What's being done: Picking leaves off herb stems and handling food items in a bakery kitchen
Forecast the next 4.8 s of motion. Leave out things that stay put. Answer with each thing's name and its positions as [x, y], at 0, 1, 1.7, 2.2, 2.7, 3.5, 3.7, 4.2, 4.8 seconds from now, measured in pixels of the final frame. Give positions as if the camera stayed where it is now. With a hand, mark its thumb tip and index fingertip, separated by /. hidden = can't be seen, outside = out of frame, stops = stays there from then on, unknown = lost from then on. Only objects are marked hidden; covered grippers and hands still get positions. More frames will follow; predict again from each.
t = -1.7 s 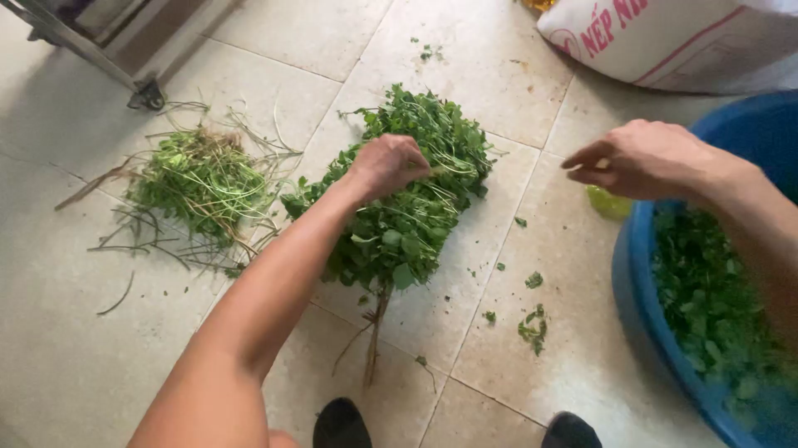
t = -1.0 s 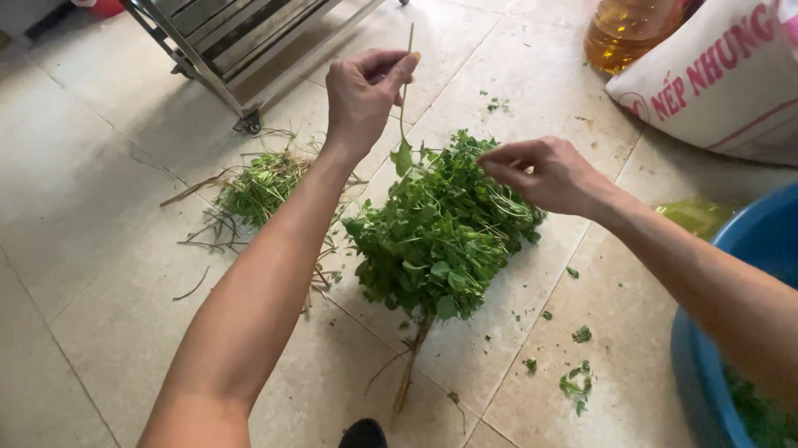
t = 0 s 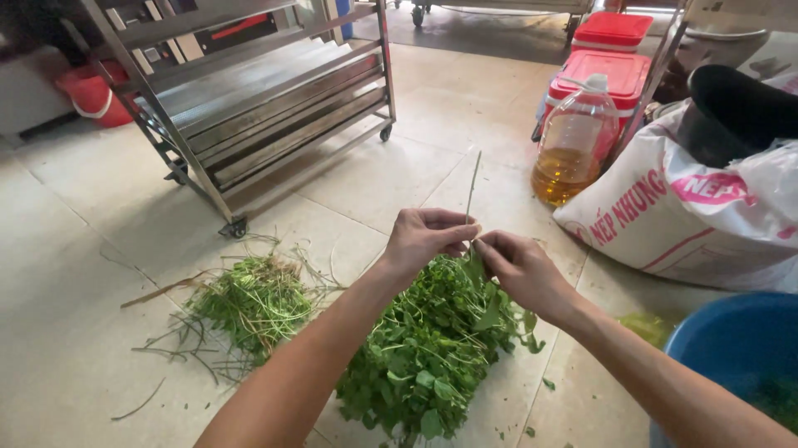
long curved green herb sprig: [473, 243] [478, 243] [465, 257] [476, 253] [480, 243] [467, 236] [463, 232] [464, 226] hidden
handful of green herb leaves: hidden hidden [506, 294] hidden hidden [535, 301] [534, 296] [533, 284] [531, 272]
left hand: [473, 233]/[466, 221] [474, 228]/[465, 224] [461, 239]/[446, 240] [485, 266]/[474, 255] [478, 255]/[470, 245] [472, 239]/[462, 240] [469, 239]/[460, 241] [465, 222]/[458, 221] [358, 205]/[360, 198]
right hand: [480, 248]/[471, 255] [485, 244]/[481, 254] [476, 296]/[476, 301] [482, 288]/[476, 296] [484, 266]/[476, 279] [509, 312]/[508, 317] [516, 298]/[511, 306] [507, 265]/[503, 274] [530, 241]/[520, 249]

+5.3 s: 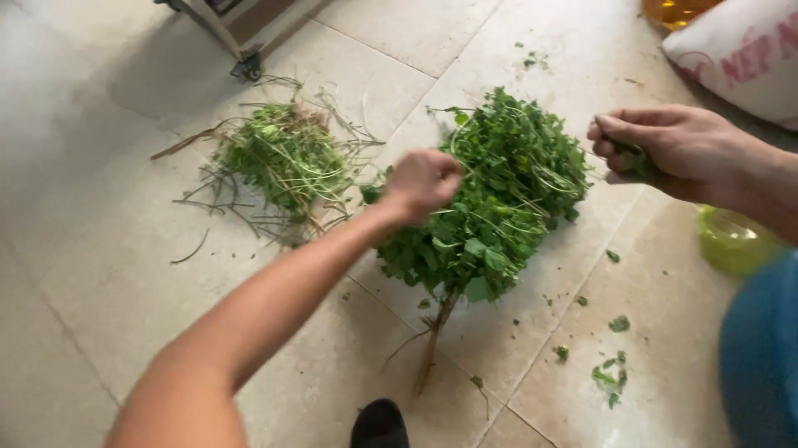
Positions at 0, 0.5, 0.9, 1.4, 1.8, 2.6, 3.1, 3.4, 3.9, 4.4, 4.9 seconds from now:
thin green herb sprig: hidden hidden hidden [483, 186] [534, 163] [466, 103] [511, 139] [512, 146] [515, 153] [510, 147] [511, 141]
handful of green herb leaves: [637, 162] [654, 215] hidden hidden hidden hidden [554, 165] [569, 166] [561, 160] [563, 167] [568, 163]
left hand: [453, 175]/[460, 190] [507, 202]/[500, 211] [472, 194]/[484, 205] [466, 167]/[462, 183] [530, 170]/[533, 159] [471, 81]/[472, 71] [516, 105]/[505, 104] [497, 101]/[488, 102] [517, 137]/[503, 118] [510, 136]/[497, 127] [509, 117]/[501, 114]
right hand: [608, 116]/[589, 137] [624, 168]/[610, 187] [578, 183]/[563, 199] [574, 186]/[556, 204] [621, 130]/[597, 119] [576, 139]/[551, 162] [500, 180]/[503, 153] [524, 157]/[516, 175] [524, 157]/[519, 171] [513, 168]/[514, 170] [527, 160]/[521, 173]

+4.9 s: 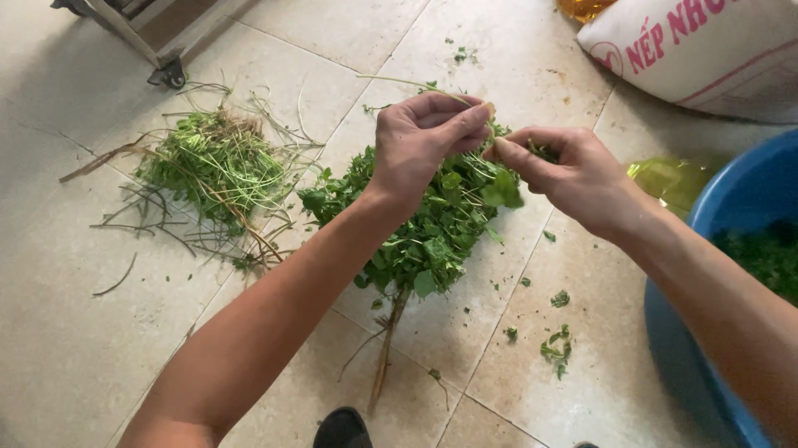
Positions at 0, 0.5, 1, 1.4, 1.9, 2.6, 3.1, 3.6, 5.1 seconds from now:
thin green herb sprig: [486, 131] [462, 129] [452, 131] [243, 81] hidden hidden hidden hidden hidden
dark-stemmed herb sprig: hidden hidden hidden hidden hidden [447, 147] [479, 187] [471, 170] [469, 153]
handful of green herb leaves: [542, 152] [559, 162] [574, 171] [584, 177] [590, 184] [576, 163] [560, 153] [538, 172] [514, 164]
left hand: [483, 106]/[476, 103] [437, 103]/[430, 99] [434, 104]/[426, 101] [249, 102]/[230, 107] [434, 211]/[430, 215] [453, 131]/[452, 126] [489, 183]/[492, 172] [482, 152]/[469, 157] [472, 118]/[463, 120]
right hand: [503, 149]/[497, 163] [498, 150]/[488, 170] [499, 145]/[495, 161] [581, 147]/[561, 151] [564, 152]/[551, 165] [550, 148]/[525, 149] [510, 143]/[512, 162] [500, 170]/[490, 186] [488, 164]/[478, 162]

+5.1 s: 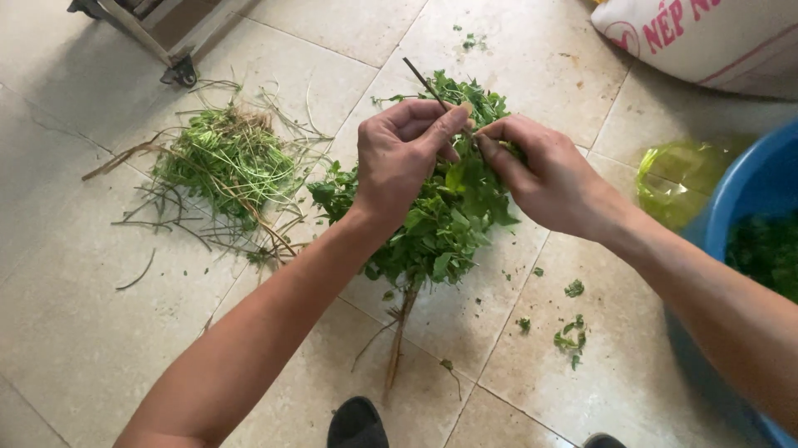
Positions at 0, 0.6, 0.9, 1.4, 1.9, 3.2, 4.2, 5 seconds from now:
dark-stemmed herb sprig: [466, 143] [458, 141] [459, 144] [472, 147] [483, 150] [498, 167] [469, 153] [486, 162]
handful of green herb leaves: [512, 152] [513, 146] [536, 161] [530, 156] [547, 155] [554, 169] [556, 174] [529, 183]
left hand: [467, 108]/[459, 110] [454, 104]/[447, 108] [467, 108]/[449, 109] [471, 103]/[459, 109] [480, 135]/[479, 119] [492, 171]/[503, 157] [477, 135]/[483, 125] [488, 162]/[489, 165]
right hand: [486, 153]/[477, 152] [489, 145]/[486, 144] [518, 105]/[506, 134] [490, 157]/[486, 164] [500, 156]/[492, 160] [518, 182]/[501, 184] [548, 137]/[534, 156] [495, 188]/[479, 182]

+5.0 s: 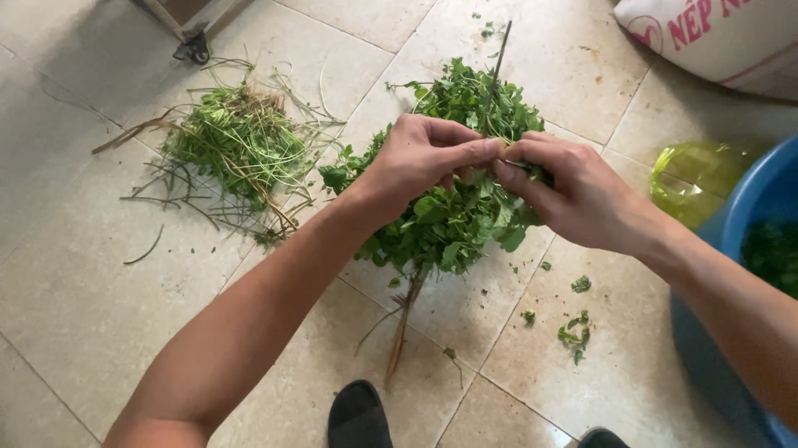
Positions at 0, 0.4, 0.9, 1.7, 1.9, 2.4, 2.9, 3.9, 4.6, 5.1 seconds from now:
dark-stemmed herb sprig: [490, 152] [479, 135] [483, 129] [463, 126] [482, 135] [464, 120] [483, 121] [380, 86] hidden hidden
short leafy herb sprig: hidden hidden hidden hidden hidden hidden hidden hidden [471, 209] [476, 174]
handful of green herb leaves: [534, 172] [539, 160] [523, 156] [518, 167] [528, 158] [553, 135] [533, 160] [539, 178] [569, 185] [567, 186]
left hand: [494, 152]/[494, 155] [486, 122]/[476, 113] [489, 105]/[471, 110] [460, 99]/[454, 102] [485, 136]/[476, 113] [471, 124]/[467, 105] [485, 131]/[488, 109] [390, 98]/[382, 75] [456, 222]/[452, 232] [469, 162]/[469, 167]
right hand: [500, 178]/[483, 173] [521, 129]/[513, 148] [483, 149]/[491, 142] [480, 177]/[475, 162] [489, 159]/[482, 159] [514, 119]/[513, 144] [498, 162]/[483, 178] [526, 140]/[515, 158] [555, 140]/[545, 149] [535, 149]/[522, 158]

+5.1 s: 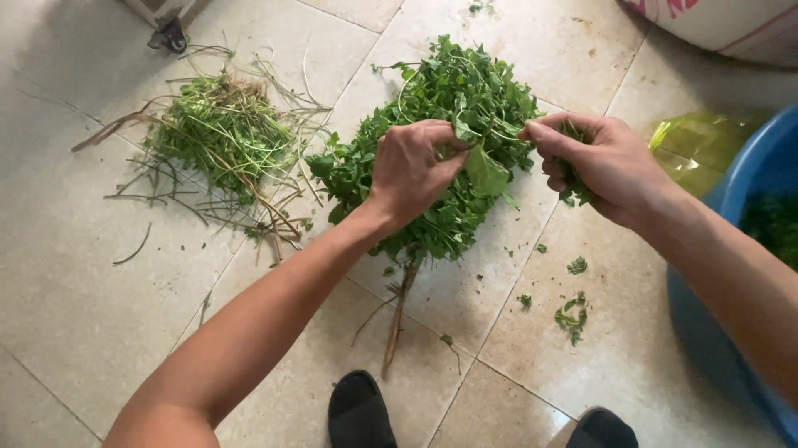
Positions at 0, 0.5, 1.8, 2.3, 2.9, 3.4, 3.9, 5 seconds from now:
short leafy herb sprig: [476, 156] [492, 164] [497, 168] [499, 171] [503, 170] [469, 150] [489, 157] [483, 151]
handful of green herb leaves: [571, 168] [547, 144] [530, 149] [546, 143] [536, 131] [519, 158] [526, 146] [528, 152]
left hand: [469, 143]/[468, 148] [496, 156]/[489, 161] [499, 123]/[498, 113] [474, 118]/[472, 130] [480, 110]/[481, 122] [456, 88]/[449, 112] [487, 112]/[477, 116] [488, 116]/[480, 106]
right hand: [538, 128]/[524, 138] [505, 143]/[508, 136] [511, 152]/[509, 148] [510, 137]/[493, 129] [508, 125]/[501, 127] [473, 162]/[476, 161] [495, 144]/[493, 149] [492, 157]/[484, 154]

